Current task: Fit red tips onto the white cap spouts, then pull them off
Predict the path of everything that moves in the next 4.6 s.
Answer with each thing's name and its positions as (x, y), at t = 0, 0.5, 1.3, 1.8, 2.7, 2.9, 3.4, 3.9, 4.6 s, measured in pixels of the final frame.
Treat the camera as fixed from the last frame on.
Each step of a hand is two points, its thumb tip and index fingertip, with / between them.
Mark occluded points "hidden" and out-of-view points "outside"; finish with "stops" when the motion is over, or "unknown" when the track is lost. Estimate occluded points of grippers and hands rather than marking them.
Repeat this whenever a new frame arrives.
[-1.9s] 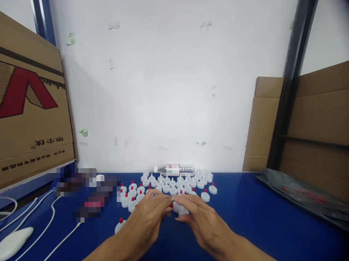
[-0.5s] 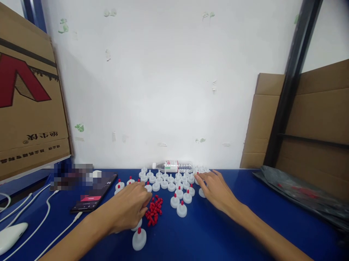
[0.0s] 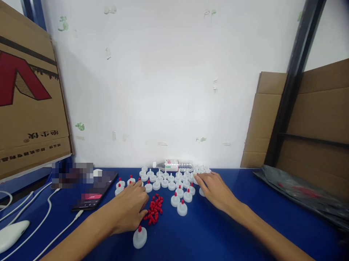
white spout cap: hidden hidden (180, 203) (177, 201) (178, 201) (178, 202) (188, 191) (201, 177) (201, 181)
small red tip: hidden hidden hidden (173, 194) (170, 198) (173, 199) (180, 184) (190, 180) (201, 176)
left hand: (144, 210)/(141, 212) (149, 196)/(148, 203) (156, 192)/(167, 193) (155, 196)/(175, 195) (165, 199)/(169, 209) (167, 199)/(167, 213) (157, 186)/(160, 192) (142, 212)/(143, 211) (145, 205)/(147, 206)
right hand: (196, 177)/(195, 185) (198, 177)/(198, 183) (180, 209)/(174, 205) (181, 208)/(171, 200) (193, 203)/(172, 203) (191, 204)/(171, 202) (187, 192)/(178, 190) (201, 172)/(202, 184) (202, 173)/(205, 185)

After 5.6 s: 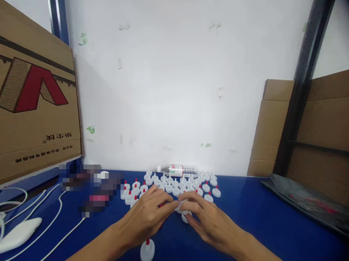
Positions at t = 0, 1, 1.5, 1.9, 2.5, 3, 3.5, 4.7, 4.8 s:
left hand: (168, 203)/(179, 208) (166, 203)/(180, 204) (163, 205)/(175, 212) (173, 202)/(178, 203) (162, 191)/(168, 194) (162, 191)/(167, 195) (161, 200)/(163, 206) (162, 205)/(165, 210) (161, 204)/(165, 210)
right hand: (189, 212)/(178, 208) (195, 214)/(177, 205) (193, 221)/(173, 208) (190, 216)/(176, 211) (210, 177)/(206, 182) (210, 177)/(209, 187) (213, 176)/(212, 185) (210, 178)/(206, 180) (210, 178)/(206, 181)

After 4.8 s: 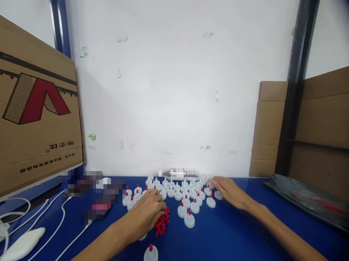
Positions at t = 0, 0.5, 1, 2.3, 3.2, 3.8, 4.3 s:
white spout cap: hidden (216, 183) (215, 179) (184, 218) (212, 195) (220, 187) hidden
left hand: (164, 210)/(167, 216) (162, 211)/(165, 217) (165, 199)/(168, 202) (179, 214)/(176, 227) (163, 200)/(163, 205) (165, 211)/(165, 214) (163, 202)/(165, 207)
right hand: (211, 181)/(208, 184) (215, 175)/(213, 183) (213, 176)/(213, 178) (195, 224)/(187, 233) (219, 174)/(219, 181) (219, 176)/(214, 175) (216, 179)/(213, 186)

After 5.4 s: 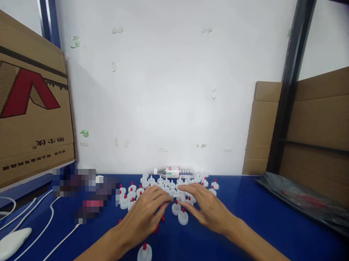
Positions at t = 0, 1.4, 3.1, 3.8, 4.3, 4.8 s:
white spout cap: (181, 195) (180, 203) hidden hidden hidden hidden
left hand: (167, 202)/(176, 201) (164, 202)/(174, 202) (160, 212)/(160, 216) (159, 212)/(161, 215) (160, 211)/(160, 217) (161, 214)/(164, 221)
right hand: (184, 204)/(178, 190) (181, 209)/(173, 197) unknown

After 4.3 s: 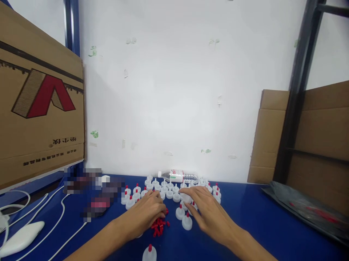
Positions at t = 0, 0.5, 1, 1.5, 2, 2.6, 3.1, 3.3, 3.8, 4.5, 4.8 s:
white spout cap: (187, 198) (185, 200) (184, 204) (183, 206) (183, 209) (181, 214) (198, 187) hidden hidden hidden hidden
small red tip: hidden hidden hidden hidden (173, 204) (174, 211) (191, 182) hidden hidden hidden hidden
left hand: (164, 214)/(164, 220) (166, 217)/(168, 224) (165, 212)/(168, 216) (171, 203)/(177, 207) (174, 205)/(178, 209) (173, 211)/(170, 226) (171, 208)/(177, 207) (171, 217)/(175, 226) (172, 226)/(173, 230) (167, 217)/(179, 212) (165, 211)/(180, 205)
right hand: (189, 204)/(178, 194) (188, 206)/(175, 196) (187, 208)/(173, 196) (184, 213)/(175, 194) (185, 212)/(177, 201) (188, 226)/(183, 226) (198, 190)/(189, 186) (217, 171)/(214, 167) (218, 180)/(214, 181) (213, 181)/(208, 180) (209, 181)/(204, 179)

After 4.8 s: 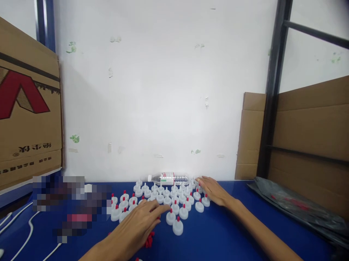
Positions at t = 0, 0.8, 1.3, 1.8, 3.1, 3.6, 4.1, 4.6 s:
white spout cap: hidden (181, 200) (175, 211) (176, 218) (169, 222) (207, 176) hidden hidden
small red tip: hidden hidden hidden (166, 218) hidden (202, 169) hidden hidden
left hand: (154, 219)/(171, 211) (156, 217)/(166, 211) (164, 220)/(167, 216) (165, 224)/(170, 223) (165, 210)/(164, 225) (150, 206)/(148, 211) (150, 206)/(146, 218) (142, 212)/(145, 220)
right hand: (199, 182)/(195, 180) (181, 202)/(175, 197) (174, 224)/(168, 201) (171, 236)/(168, 209) (171, 227)/(160, 210) (203, 178)/(202, 174) (212, 183)/(211, 187) (198, 179)/(199, 182)

